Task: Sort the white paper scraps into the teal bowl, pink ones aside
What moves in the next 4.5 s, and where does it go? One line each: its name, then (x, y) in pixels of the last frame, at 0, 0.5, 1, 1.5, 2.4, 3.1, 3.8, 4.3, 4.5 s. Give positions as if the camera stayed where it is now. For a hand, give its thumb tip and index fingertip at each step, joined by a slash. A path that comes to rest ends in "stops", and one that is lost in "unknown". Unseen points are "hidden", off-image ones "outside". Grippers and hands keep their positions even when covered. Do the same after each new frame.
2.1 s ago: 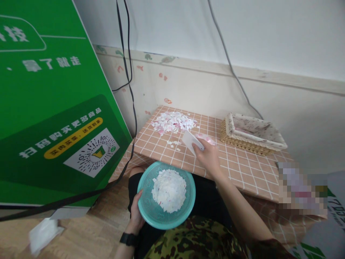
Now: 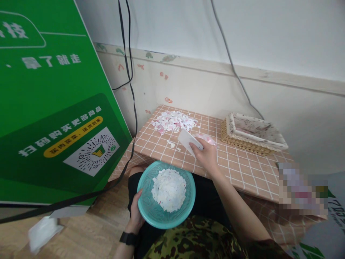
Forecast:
white scraper card: (190, 142) (194, 146) (180, 137) (189, 136) (190, 135) (201, 127) (201, 127) (197, 126) (198, 125)
right hand: (192, 144)/(190, 139) (199, 147)/(198, 142) (183, 138)/(183, 132) (193, 137)/(193, 134) (193, 136)/(192, 134) (204, 128)/(203, 124) (204, 128)/(205, 128) (200, 126)/(202, 128) (200, 126)/(201, 128)

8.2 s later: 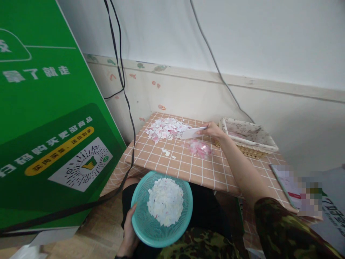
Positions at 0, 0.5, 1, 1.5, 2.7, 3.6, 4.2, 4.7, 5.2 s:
white scraper card: (193, 133) (191, 136) (195, 134) (189, 132) (191, 135) (192, 154) (186, 148) (182, 153) (181, 162)
right hand: (198, 134)/(198, 133) (197, 137)/(193, 135) (200, 135)/(196, 134) (195, 133)/(193, 130) (196, 136)/(195, 135) (194, 158)/(193, 148) (190, 154)/(186, 145) (190, 159)/(183, 152) (189, 166)/(182, 161)

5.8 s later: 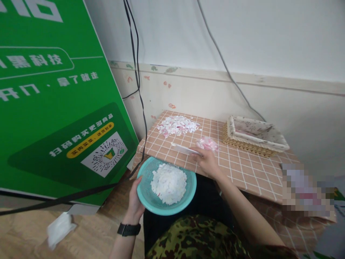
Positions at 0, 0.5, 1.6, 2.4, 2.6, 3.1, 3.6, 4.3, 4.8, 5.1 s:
teal plastic bowl: (167, 186) (166, 186) (163, 184) (178, 193) (178, 193) (171, 193) stops
white scraper card: (187, 150) (181, 150) (182, 150) (191, 131) (190, 131) (188, 126) (191, 128) (189, 130) (187, 131) (189, 128)
small cluster of white paper scraps: (175, 150) (171, 156) hidden hidden hidden hidden hidden hidden hidden hidden
left hand: (143, 178)/(148, 176) (143, 177)/(148, 173) (141, 177)/(145, 174) (156, 184)/(159, 182) (157, 185)/(160, 184) (151, 189)/(154, 186) stops
right hand: (193, 155)/(187, 151) (188, 154)/(181, 150) (189, 153)/(183, 149) (197, 132)/(193, 129) (195, 131)/(192, 129) (194, 126)/(191, 125) (197, 128)/(194, 126) (195, 130)/(191, 129) (191, 132)/(189, 131) (194, 130)/(191, 128)

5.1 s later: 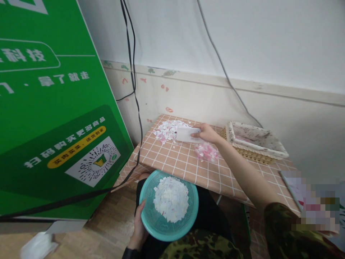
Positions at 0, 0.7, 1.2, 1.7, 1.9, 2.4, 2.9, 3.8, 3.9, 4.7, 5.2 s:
white scraper card: (188, 135) (186, 136) (193, 135) (193, 136) (197, 139) (191, 144) (194, 137) (201, 151) (194, 147) (182, 136) (186, 136)
right hand: (193, 137)/(190, 135) (192, 138)/(189, 135) (198, 137)/(193, 135) (197, 137)/(193, 135) (200, 140)/(195, 139) (197, 141)/(193, 141) (200, 140)/(198, 138) (204, 152)/(204, 146) (197, 149)/(195, 142) (191, 135)/(185, 134) (193, 136)/(187, 134)

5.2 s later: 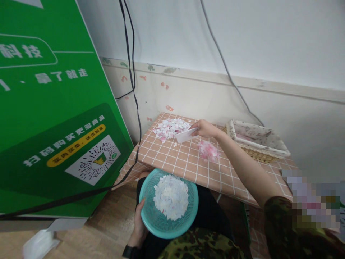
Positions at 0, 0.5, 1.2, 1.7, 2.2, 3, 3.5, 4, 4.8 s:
white scraper card: (187, 135) (186, 131) (187, 134) (183, 131) (190, 136) (197, 140) (196, 143) (180, 156) (216, 141)
right hand: (193, 135)/(188, 133) (193, 131)/(188, 130) (194, 133)/(189, 132) (190, 132)/(185, 130) (196, 136)/(192, 135) (201, 140)/(197, 139) (201, 147)/(195, 144) (185, 171)/(177, 157) (221, 146)/(218, 142)

